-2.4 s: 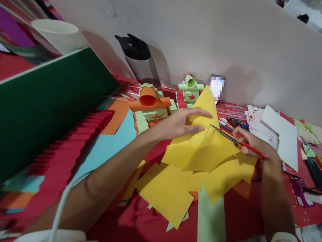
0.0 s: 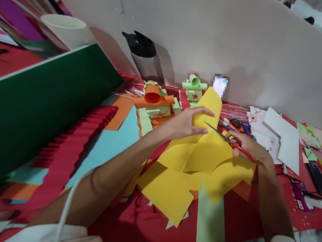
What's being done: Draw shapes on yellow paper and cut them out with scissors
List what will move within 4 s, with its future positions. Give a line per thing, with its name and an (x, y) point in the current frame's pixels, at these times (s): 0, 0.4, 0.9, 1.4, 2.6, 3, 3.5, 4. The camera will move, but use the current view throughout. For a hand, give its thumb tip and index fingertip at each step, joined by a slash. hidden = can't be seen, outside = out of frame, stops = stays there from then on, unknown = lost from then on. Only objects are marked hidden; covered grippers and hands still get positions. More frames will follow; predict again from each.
large yellow paper sheet: (199, 138) (199, 139) (202, 140) (200, 137) (200, 140) (200, 143) stops
left hand: (211, 132)/(215, 118) (212, 133)/(215, 118) (213, 135)/(216, 120) (206, 130)/(211, 119) (209, 136)/(214, 123) (211, 139)/(215, 126) (213, 141)/(217, 127) (213, 141)/(217, 127)
right hand: (226, 154)/(227, 144) (221, 152)/(226, 145) (223, 156)/(225, 145) (228, 150)/(228, 145) (220, 155)/(224, 146) (218, 157)/(224, 146) stops

